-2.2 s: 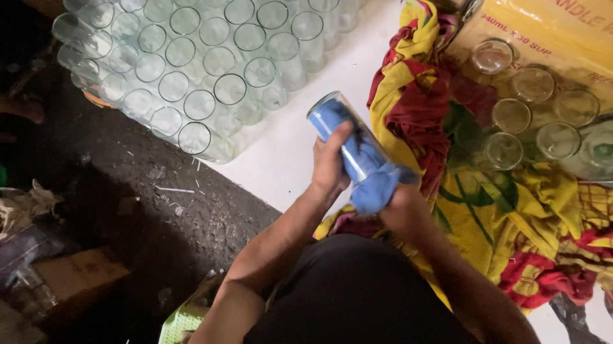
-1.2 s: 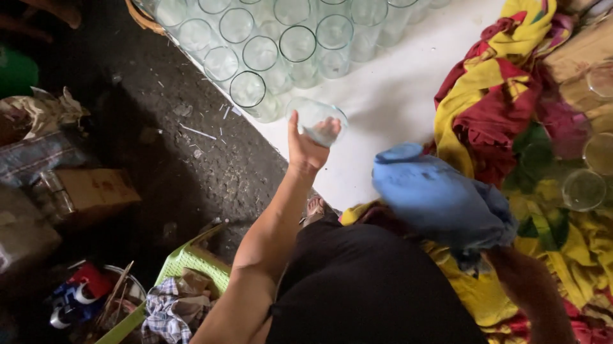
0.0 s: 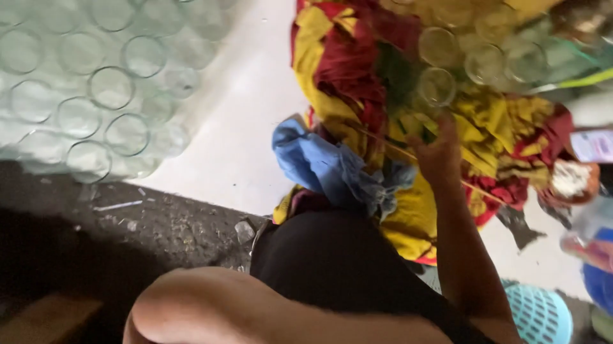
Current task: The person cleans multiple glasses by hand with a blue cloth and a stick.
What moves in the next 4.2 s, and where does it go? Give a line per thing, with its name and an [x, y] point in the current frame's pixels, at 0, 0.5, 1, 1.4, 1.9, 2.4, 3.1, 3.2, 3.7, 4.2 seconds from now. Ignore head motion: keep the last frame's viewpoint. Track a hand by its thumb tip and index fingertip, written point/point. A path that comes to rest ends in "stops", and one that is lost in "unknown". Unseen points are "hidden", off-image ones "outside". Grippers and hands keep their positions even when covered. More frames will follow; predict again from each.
blue cloth: [335, 172] [335, 172] [335, 172] [355, 169] [324, 145] [373, 127] [365, 123] [359, 107] [357, 117] [336, 96]
clear drinking glass: [437, 88] [434, 90] [354, 132] [301, 152] [305, 169] [358, 155] [331, 144] [327, 151] [322, 137] [321, 150]
left hand: outside/[467, 272] outside/[524, 325] [365, 172]/[334, 96] [315, 175]/[292, 125] [338, 186]/[334, 147] [362, 208]/[347, 127] [313, 145]/[301, 112] [310, 144]/[310, 115] [307, 138]/[303, 115] [292, 131]/[304, 121]
right hand: [405, 141]/[435, 113] [401, 103]/[456, 83] [357, 162]/[382, 104] [370, 187]/[375, 181] [325, 158]/[331, 135] [387, 129]/[355, 133] [379, 123]/[372, 110] [356, 142]/[365, 119] [368, 123]/[368, 114] [307, 132]/[308, 98]

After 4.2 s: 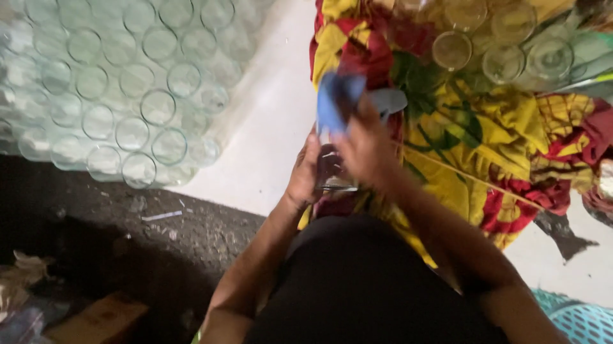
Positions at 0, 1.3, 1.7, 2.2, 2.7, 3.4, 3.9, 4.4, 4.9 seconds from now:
blue cloth: [342, 100] [351, 165] [332, 174] [318, 144] [290, 141] [321, 126] [327, 140] [317, 130] [319, 147]
thin wooden stick: [469, 178] [499, 189] [456, 186] [405, 184] [417, 187] hidden hidden hidden hidden
clear drinking glass: [336, 153] [312, 179] [322, 177] [294, 111] [264, 109] [308, 113] [311, 118] [303, 115] [299, 124]
left hand: [309, 136]/[321, 126] [312, 207]/[306, 172] [304, 196]/[317, 164] [292, 158]/[241, 111] [270, 117]/[290, 114] [343, 126]/[326, 111] [310, 124]/[293, 114] [305, 110]/[301, 112] [292, 117]/[288, 114]
right hand: [321, 136]/[320, 104] [487, 188]/[486, 176] [436, 189]/[424, 180] [377, 179]/[369, 172] [423, 202]/[416, 184] [358, 167]/[354, 165] [356, 177]/[354, 174] [355, 181]/[355, 173] [345, 181]/[347, 181]

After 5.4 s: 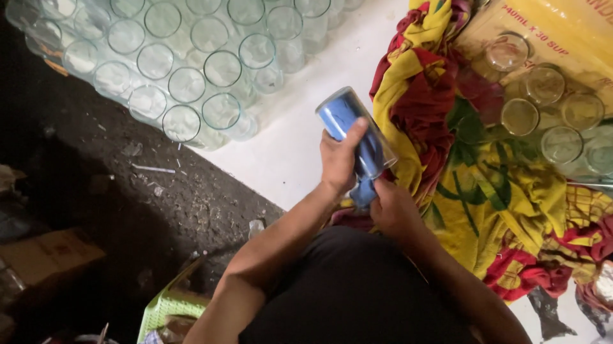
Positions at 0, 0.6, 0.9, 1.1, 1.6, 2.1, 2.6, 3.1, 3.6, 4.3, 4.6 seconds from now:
blue cloth: [354, 145] [357, 180] [445, 220] [444, 235] [433, 229] [433, 229] [425, 215] [480, 196] [417, 178] [423, 204] [460, 175]
thin wooden stick: hidden hidden hidden hidden [501, 274] [513, 280] [514, 242] stops
clear drinking glass: [355, 132] [333, 143] [296, 126] [282, 111] [277, 111] stops
clear drinking glass: [518, 118] [518, 118] [518, 118] [518, 118] [518, 118] [518, 118] [516, 121] [461, 169] [397, 194] [434, 184] [441, 207]
left hand: [361, 126]/[345, 120] [316, 124]/[330, 128] [271, 118]/[295, 127] [250, 119]/[283, 122] [253, 127]/[288, 106] [433, 145]/[426, 122] [522, 142]/[497, 97] [457, 196]/[465, 144] [417, 228]/[426, 186] [444, 174]/[423, 160] [423, 184]/[420, 165]
right hand: [374, 198]/[374, 197] [384, 207]/[380, 211] [511, 252]/[501, 241] [509, 256]/[484, 246] [501, 282]/[502, 259] [499, 241]/[505, 240] [426, 244]/[454, 207] [469, 222]/[475, 203] [421, 176]/[434, 179] [418, 220]/[434, 199] [507, 157]/[489, 163]

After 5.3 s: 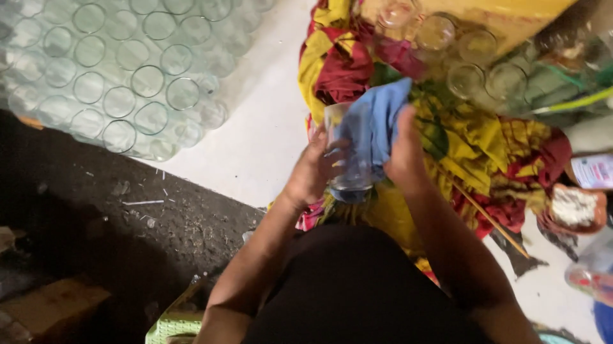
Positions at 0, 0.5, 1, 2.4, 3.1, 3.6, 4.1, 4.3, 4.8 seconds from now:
blue cloth: [375, 124] [346, 125] [343, 150] [308, 117] [323, 106] [321, 120] [324, 135] [321, 137] [310, 134]
thin wooden stick: [465, 196] [465, 196] [467, 205] [373, 166] hidden hidden hidden hidden hidden
clear drinking glass: [349, 151] [348, 164] [279, 183] [291, 89] [320, 91] [313, 103] [316, 106] [304, 123] [292, 120]
left hand: [325, 139]/[327, 123] [320, 149]/[349, 150] [288, 187]/[282, 165] [302, 144]/[284, 93] [362, 98]/[345, 94] [322, 99]/[312, 96] [296, 104]/[289, 103] [303, 104]/[301, 108] [293, 115]/[298, 117]
right hand: [389, 108]/[385, 100] [354, 136]/[349, 112] [449, 188]/[450, 180] [357, 166]/[361, 183] [355, 162]/[368, 127] [343, 167]/[359, 175] [346, 166]/[356, 173] [341, 174]/[353, 178] [328, 175]/[343, 178]

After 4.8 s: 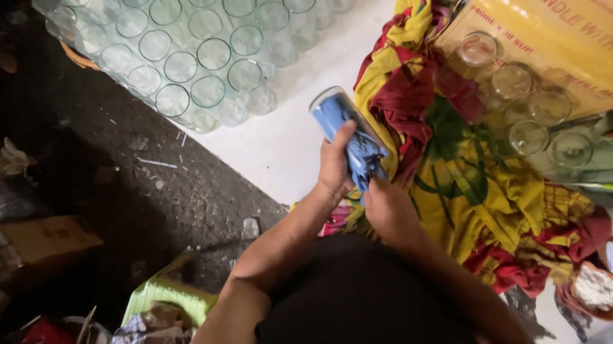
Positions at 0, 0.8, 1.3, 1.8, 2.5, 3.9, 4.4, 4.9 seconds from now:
blue cloth: [352, 143] [366, 198] [417, 204] [417, 204] [417, 204] [416, 192] [455, 190] [441, 173]
thin wooden stick: hidden hidden hidden [505, 305] [514, 250] [523, 244] stops
clear drinking glass: [347, 129] [281, 138] [295, 90] [294, 87] [292, 82] stops
clear drinking glass: [476, 52] [476, 52] [476, 52] [481, 50] [487, 48] [421, 200] [462, 164] [430, 175]
left hand: [349, 123]/[349, 125] [272, 134]/[294, 137] [273, 95]/[299, 91] [283, 91]/[306, 86] [471, 82]/[443, 42] [408, 219]/[425, 175] [450, 190]/[433, 138] [417, 163]/[402, 148]
right hand: [362, 189]/[377, 196] [406, 226]/[408, 229] [462, 282]/[450, 270] [533, 318]/[532, 310] [471, 224]/[486, 215] [427, 156]/[441, 161] [458, 172]/[465, 161] [468, 146]/[464, 140]

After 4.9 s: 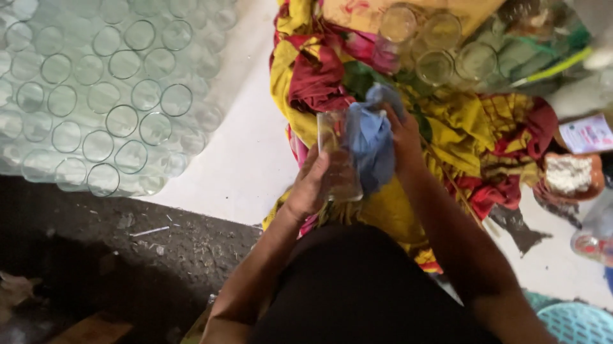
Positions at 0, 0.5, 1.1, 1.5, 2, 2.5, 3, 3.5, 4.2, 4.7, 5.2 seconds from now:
blue cloth: [372, 141] [351, 138] [330, 157] [314, 157] [314, 161] [322, 168] [318, 165] [314, 147] [295, 148] [315, 116] [319, 131]
thin wooden stick: [455, 191] [455, 191] [455, 191] [446, 170] [434, 174] [383, 151] [457, 204] [388, 177] [411, 190] hidden hidden
clear drinking glass: [339, 156] [338, 164] [289, 153] [269, 168] [282, 164] [289, 155] [287, 163] [285, 122] [270, 125] [296, 107] [292, 117]
left hand: [324, 149]/[323, 135] [325, 151]/[333, 135] [291, 159]/[282, 141] [253, 171]/[273, 162] [293, 188]/[274, 152] [283, 180]/[294, 140] [282, 189]/[286, 150] [279, 158]/[282, 110] [277, 129]/[291, 124] [334, 96]/[308, 101] [295, 102]/[293, 103]
right hand: [377, 109]/[377, 104] [344, 131]/[360, 113] [395, 151]/[400, 133] [448, 180]/[445, 169] [408, 172]/[401, 168] [361, 158]/[350, 153] [436, 201]/[430, 193] [368, 180]/[361, 169] [420, 205]/[399, 182] [344, 168]/[363, 149] [338, 173]/[359, 181]

